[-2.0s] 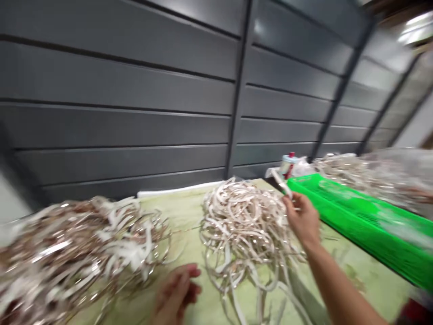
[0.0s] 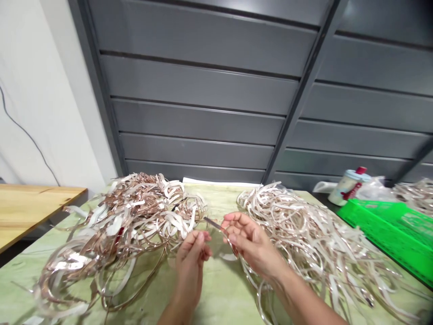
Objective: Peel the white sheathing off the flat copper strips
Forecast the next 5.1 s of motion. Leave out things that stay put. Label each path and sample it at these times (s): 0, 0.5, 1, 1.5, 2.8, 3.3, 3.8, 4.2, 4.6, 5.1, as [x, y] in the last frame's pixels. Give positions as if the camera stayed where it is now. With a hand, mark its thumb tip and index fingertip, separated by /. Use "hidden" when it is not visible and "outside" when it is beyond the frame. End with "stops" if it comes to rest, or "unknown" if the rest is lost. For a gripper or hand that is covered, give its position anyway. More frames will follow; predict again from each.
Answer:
flat copper strip with white sheathing: [223, 232] [221, 248] [227, 260] [216, 242] [217, 305] [214, 309] [215, 306] [213, 314] [214, 307] [214, 307]
left hand: [203, 234]/[206, 235] [209, 240]/[210, 232] [213, 238]/[214, 248] [201, 234]/[200, 230] [220, 244]/[221, 248] [217, 245]/[217, 254] [221, 244]/[220, 254] [220, 248]/[218, 258] [221, 246]/[221, 254] [221, 247]/[222, 251]
right hand: [228, 234]/[226, 220] [231, 252]/[227, 238] [223, 250]/[219, 258] [235, 251]/[231, 237] [208, 267]/[206, 287] [210, 284]/[204, 291] [211, 276]/[205, 287] [210, 290]/[205, 296] [212, 280]/[206, 287] [214, 281]/[207, 290]

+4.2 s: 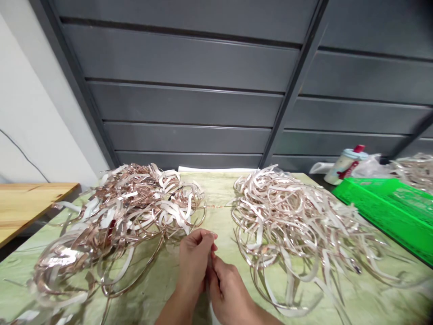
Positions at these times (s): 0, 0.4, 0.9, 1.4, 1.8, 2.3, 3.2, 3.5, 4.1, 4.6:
flat copper strip with white sheathing: [211, 293] [212, 287] [212, 287] [212, 285] [213, 288] [212, 285] [214, 286] [207, 283] [214, 291] [211, 289]
left hand: [216, 233]/[215, 243] [218, 231]/[218, 239] [217, 232]/[219, 236] [216, 233]/[216, 240] [217, 233]/[219, 235] [219, 235]/[216, 240] [219, 232]/[221, 232] [218, 232]/[216, 226] [223, 240]/[226, 239] [224, 239]/[225, 244]
right hand: [208, 271]/[203, 277] [210, 262]/[204, 269] [211, 263]/[206, 272] [212, 271]/[205, 274] [213, 262]/[208, 272] [212, 272]/[206, 277] [211, 258]/[207, 271] [221, 247]/[215, 262] [228, 238]/[225, 242] [230, 228]/[229, 237]

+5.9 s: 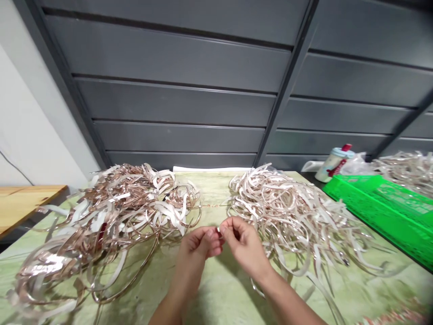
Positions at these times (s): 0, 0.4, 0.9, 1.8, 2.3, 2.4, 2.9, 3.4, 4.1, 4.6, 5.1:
flat copper strip with white sheathing: [218, 232] [217, 236] [215, 246] [213, 231] [213, 233] [211, 231] [213, 234] [208, 230] [211, 235] [213, 235] [211, 238]
left hand: [218, 231]/[222, 233] [218, 233]/[222, 245] [215, 230]/[218, 243] [209, 228]/[214, 240] [209, 230]/[212, 235] [209, 231]/[213, 237] [208, 230]/[208, 231] [203, 228]/[205, 232] [212, 232]/[214, 235] [208, 231]/[212, 232] [209, 230]/[208, 232]
right hand: [219, 226]/[221, 236] [217, 231]/[222, 240] [216, 230]/[222, 243] [214, 232]/[220, 243] [218, 223]/[223, 237] [217, 226]/[220, 238] [221, 223]/[224, 227] [218, 232]/[223, 236] [217, 227]/[223, 239] [221, 222]/[225, 235] [223, 225]/[225, 222]

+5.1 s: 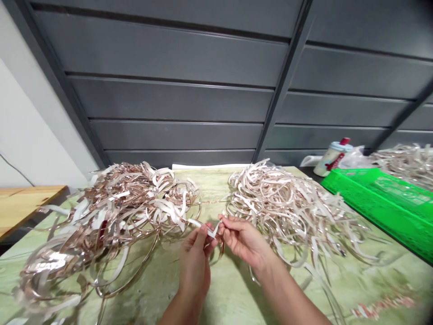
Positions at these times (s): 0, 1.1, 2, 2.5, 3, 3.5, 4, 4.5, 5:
flat copper strip with white sheathing: [210, 233] [212, 231] [202, 223] [203, 228] [204, 229] [208, 228] [212, 228] [214, 229] [215, 227]
left hand: [208, 225]/[207, 227] [211, 228]/[211, 228] [196, 224]/[196, 221] [204, 226]/[209, 230] [202, 227]/[207, 223] [199, 226]/[208, 225] [203, 225]/[212, 219] [209, 225]/[215, 221] [206, 225]/[212, 217]
right hand: [222, 220]/[224, 217] [220, 216]/[225, 229] [210, 223]/[212, 229] [214, 216]/[218, 229] [214, 215]/[216, 229] [220, 217]/[220, 219] [227, 220]/[228, 214] [234, 230]/[230, 218] [219, 235]/[223, 229]

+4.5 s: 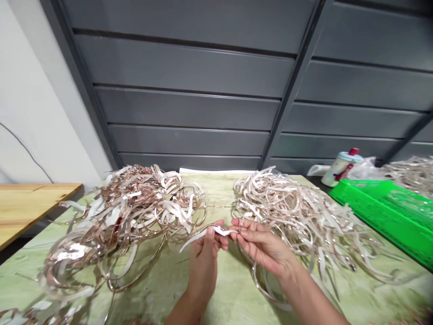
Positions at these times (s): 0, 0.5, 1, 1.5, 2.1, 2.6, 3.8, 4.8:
left hand: [216, 227]/[222, 224] [214, 227]/[219, 220] [214, 229]/[214, 228] [214, 227]/[214, 231] [215, 227]/[215, 232] [217, 228]/[216, 232] [227, 235]/[229, 233] [218, 245]/[216, 257]
right hand: [240, 234]/[236, 222] [225, 237]/[229, 233] [229, 235]/[230, 231] [233, 239]/[228, 236] [236, 241]/[229, 236] [236, 241]/[230, 235] [222, 231]/[228, 236] [223, 236]/[226, 246]

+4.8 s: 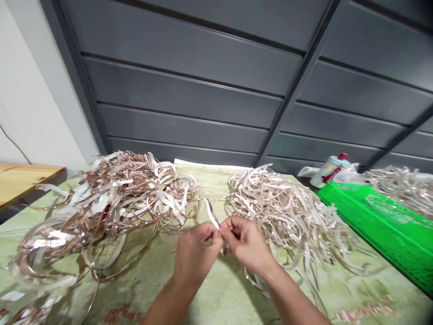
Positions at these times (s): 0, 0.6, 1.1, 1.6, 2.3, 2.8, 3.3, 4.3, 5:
left hand: [213, 237]/[211, 249] [220, 232]/[223, 242] [223, 226]/[224, 236] [213, 218]/[213, 224] [209, 219]/[213, 223] [212, 220]/[217, 227] [211, 217]/[214, 225] [212, 219]/[215, 226] [213, 221]/[216, 228]
right hand: [219, 228]/[222, 238] [221, 228]/[224, 233] [228, 218]/[223, 220] [240, 226]/[237, 216] [216, 228]/[216, 222] [217, 228]/[219, 219] [226, 220]/[224, 225] [231, 230]/[230, 222] [220, 226]/[227, 224]

